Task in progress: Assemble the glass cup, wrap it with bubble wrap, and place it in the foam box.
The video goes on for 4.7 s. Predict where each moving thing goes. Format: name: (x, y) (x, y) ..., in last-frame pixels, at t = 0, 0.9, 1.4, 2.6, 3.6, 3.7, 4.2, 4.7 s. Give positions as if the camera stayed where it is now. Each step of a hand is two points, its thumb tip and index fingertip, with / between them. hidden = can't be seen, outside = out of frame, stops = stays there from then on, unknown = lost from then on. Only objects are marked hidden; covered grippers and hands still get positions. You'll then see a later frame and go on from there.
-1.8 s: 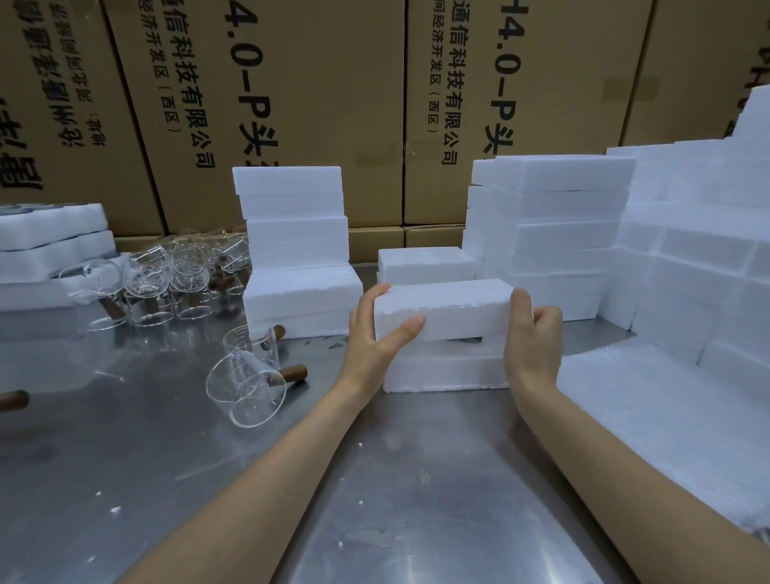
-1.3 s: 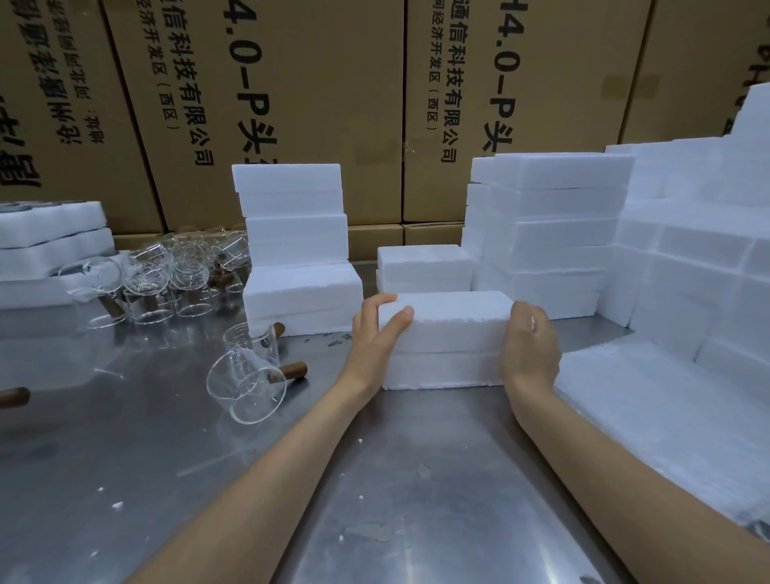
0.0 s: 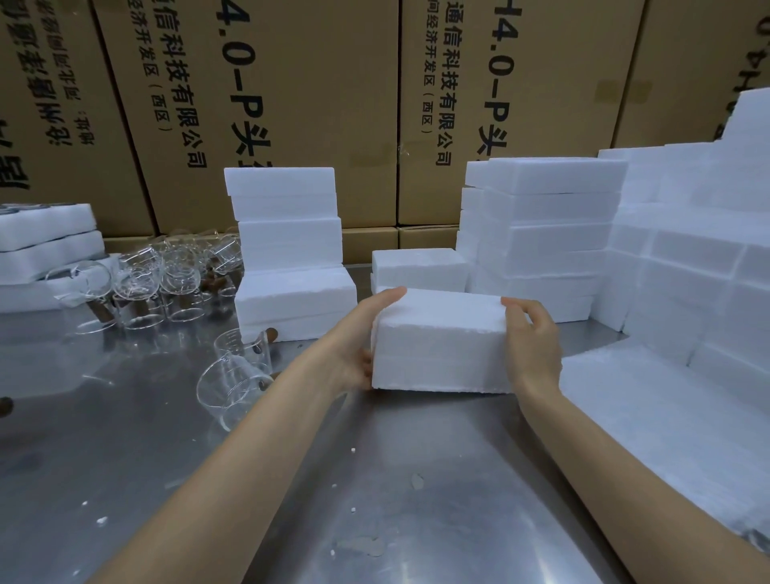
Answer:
white foam box lid: (442, 323) (399, 222) (401, 207) (414, 224) (422, 224) stops
white foam box base: (439, 372) (397, 257) (401, 234) (411, 251) (421, 250) stops
glass cup with wooden handle: (243, 349) (243, 349) (243, 349) (243, 349) (243, 349) (245, 348) (258, 345) (379, 342)
left hand: (411, 294)/(410, 317) (380, 205)/(382, 226) (384, 194)/(388, 209) (389, 204)/(393, 238) (269, 298)/(244, 288) (277, 322)/(248, 303) (278, 330)/(273, 306) (371, 297)/(386, 323)
right hand: (513, 305)/(500, 297) (439, 266)/(424, 207) (434, 240)/(423, 192) (435, 240)/(420, 205) (411, 344)/(404, 338) (408, 348)/(403, 344) (410, 354)/(401, 347) (406, 305)/(404, 319)

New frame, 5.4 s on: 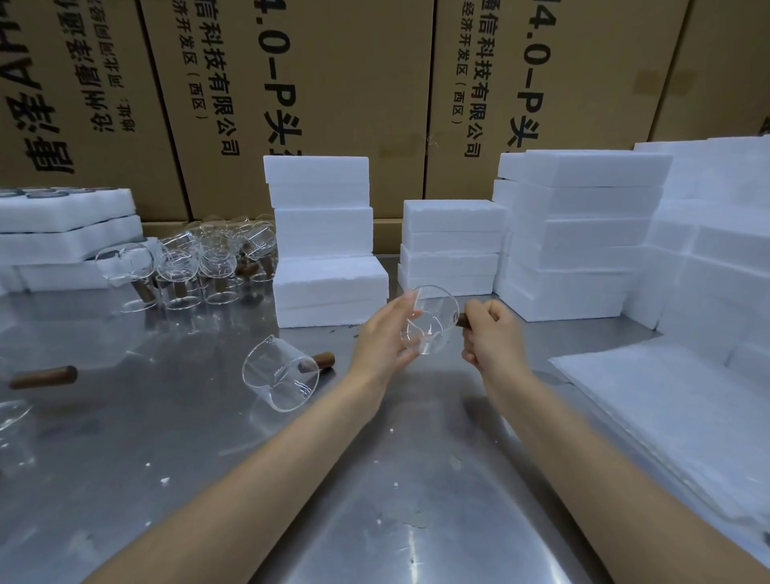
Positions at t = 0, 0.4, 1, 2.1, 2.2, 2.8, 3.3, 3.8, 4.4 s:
glass cup with wooden handle: (430, 319) (417, 334) (428, 330) (438, 315) (430, 313) (430, 319) (444, 311) (450, 308) (428, 326)
left hand: (413, 290)/(420, 294) (409, 290)/(409, 308) (460, 340)/(421, 311) (453, 319)/(440, 307) (439, 290)/(429, 316) (420, 277)/(426, 290) (466, 337)/(443, 279) (442, 296)/(435, 282) (444, 295)/(441, 324)
right hand: (469, 312)/(481, 323) (449, 309)/(461, 323) (465, 311)/(476, 322) (466, 312)/(467, 325) (464, 296)/(455, 329) (452, 332)/(448, 351) (463, 333)/(468, 345) (455, 322)/(461, 345) (466, 293)/(453, 332)

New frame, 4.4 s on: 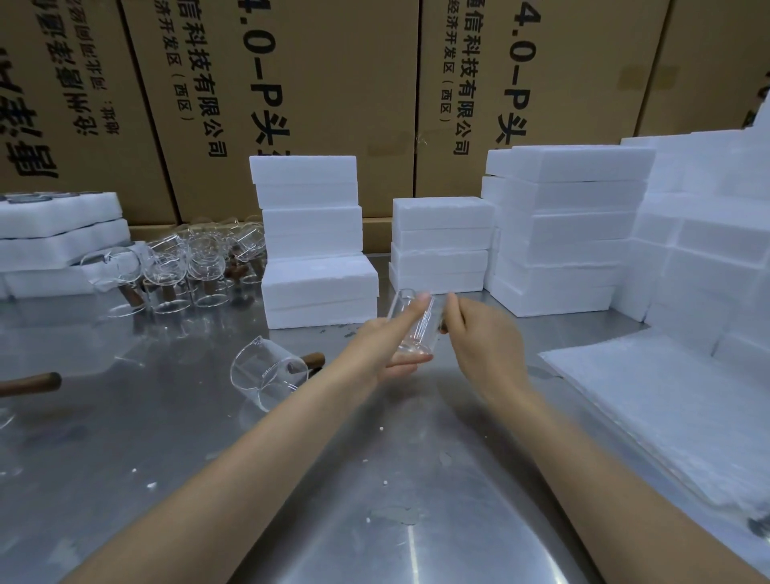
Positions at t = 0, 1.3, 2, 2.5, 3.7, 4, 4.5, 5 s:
glass cup with wooden handle: (415, 323) (416, 310) (431, 293) (432, 301) (416, 292) (428, 319) (446, 353) (446, 354)
bubble wrap sheet: (667, 407) (667, 407) (667, 407) (667, 407) (667, 407) (667, 407) (667, 407) (704, 408)
left hand: (431, 292)/(430, 321) (440, 345)/(405, 275) (440, 333)/(398, 256) (428, 320)/(410, 252) (419, 286)/(414, 287) (434, 323)/(411, 300) (456, 362)/(429, 330) (459, 363)/(429, 329)
right hand: (453, 289)/(442, 328) (461, 293)/(436, 307) (441, 284)/(425, 298) (413, 302)/(429, 299) (427, 298)/(434, 297) (478, 289)/(470, 298) (539, 338)/(545, 326) (580, 321)/(583, 338)

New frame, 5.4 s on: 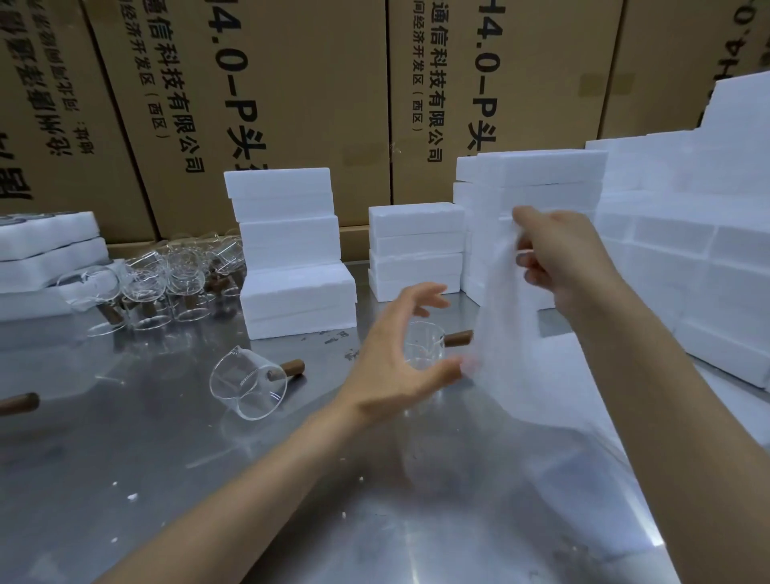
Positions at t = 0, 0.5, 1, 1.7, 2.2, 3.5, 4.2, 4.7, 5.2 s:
glass cup with wooden handle: (422, 349) (422, 349) (417, 354) (438, 329) (419, 329) hidden hidden (413, 332) (368, 321)
bubble wrap sheet: (517, 331) (410, 258) (370, 275) (373, 326) (371, 335) hidden hidden (468, 342) (394, 276)
left hand: (478, 352)/(449, 287) (391, 263)/(377, 275) (376, 319)/(379, 314) (375, 364)/(399, 356) (405, 376)/(389, 360) unknown
right hand: (516, 216)/(515, 232) (501, 235)/(490, 256) (441, 318)/(442, 348) (454, 296)/(467, 311) (448, 309)/(449, 325) unknown

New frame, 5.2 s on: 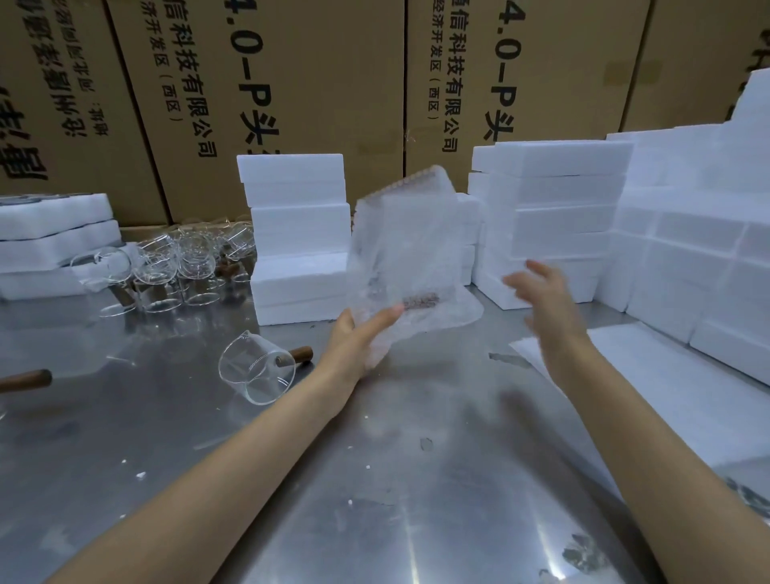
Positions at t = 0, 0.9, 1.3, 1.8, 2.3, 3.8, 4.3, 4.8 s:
glass cup with wooden handle: (379, 311) (422, 363) (420, 363) (424, 360) (431, 362) (431, 371) stops
bubble wrap sheet: (407, 265) (420, 329) (422, 341) (424, 354) (432, 360) (435, 371) stops
white foam box lid: (301, 277) (301, 277) (301, 277) (301, 277) (301, 277) (301, 277) (323, 279) (368, 276)
white foam box base: (301, 312) (301, 312) (301, 312) (301, 312) (301, 312) (301, 312) (319, 306) (361, 308)
left hand: (407, 310)/(387, 307) (447, 345)/(451, 317) (436, 345)/(431, 324) (422, 314)/(417, 306) (455, 363)/(415, 375) (272, 253)/(248, 270) (291, 282)/(273, 294) (336, 277)/(313, 281)
right hand: (499, 274)/(515, 258) (438, 326)/(427, 337) (442, 284)/(439, 289) (424, 337)/(422, 344) (452, 318)/(422, 323) (374, 263)/(374, 270) (380, 265)/(383, 281) (409, 262)/(419, 273)

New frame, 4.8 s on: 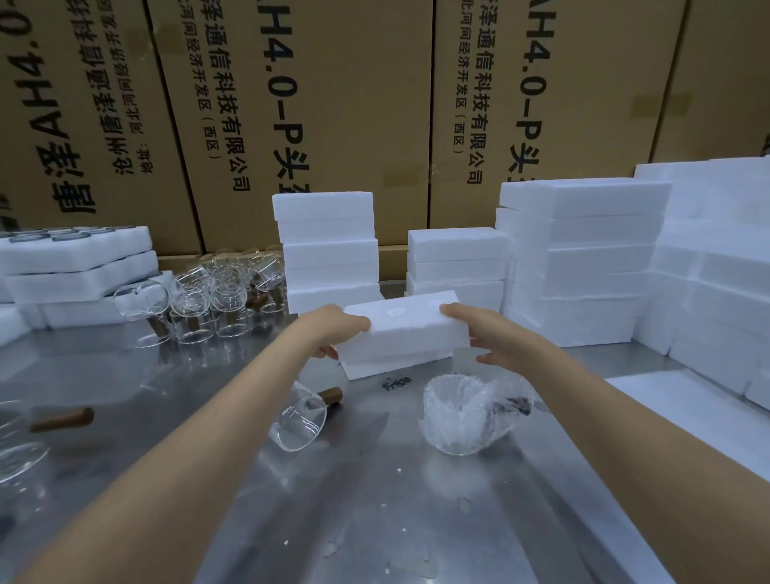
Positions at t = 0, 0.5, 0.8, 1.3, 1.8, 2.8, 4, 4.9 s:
glass cup with wooden handle: (461, 415) (461, 415) (468, 406) (376, 294) (398, 329) (426, 346) hidden hidden
bubble wrap sheet: (467, 414) (467, 414) (475, 406) (380, 292) (400, 326) (428, 343) hidden hidden
white foam box lid: (402, 323) (525, 320) (551, 319) (548, 320) (545, 322) (509, 310) (444, 334) (448, 332)
white foam box base: (397, 360) (391, 348) (391, 348) (391, 348) (391, 348) (453, 376) (444, 384) (453, 366)
left hand: (366, 317)/(343, 318) (508, 382)/(449, 323) (484, 419)/(466, 352) (392, 308)/(364, 280) (410, 338)/(394, 303) (391, 301)/(411, 306) (388, 321)/(396, 331) (419, 314)/(402, 336)
right hand: (440, 303)/(449, 311) (583, 309)/(602, 317) (620, 321)/(629, 323) (609, 332)/(609, 336) (604, 332)/(601, 333) (566, 319)/(561, 320) (492, 313)/(490, 314) (496, 328)/(498, 330)

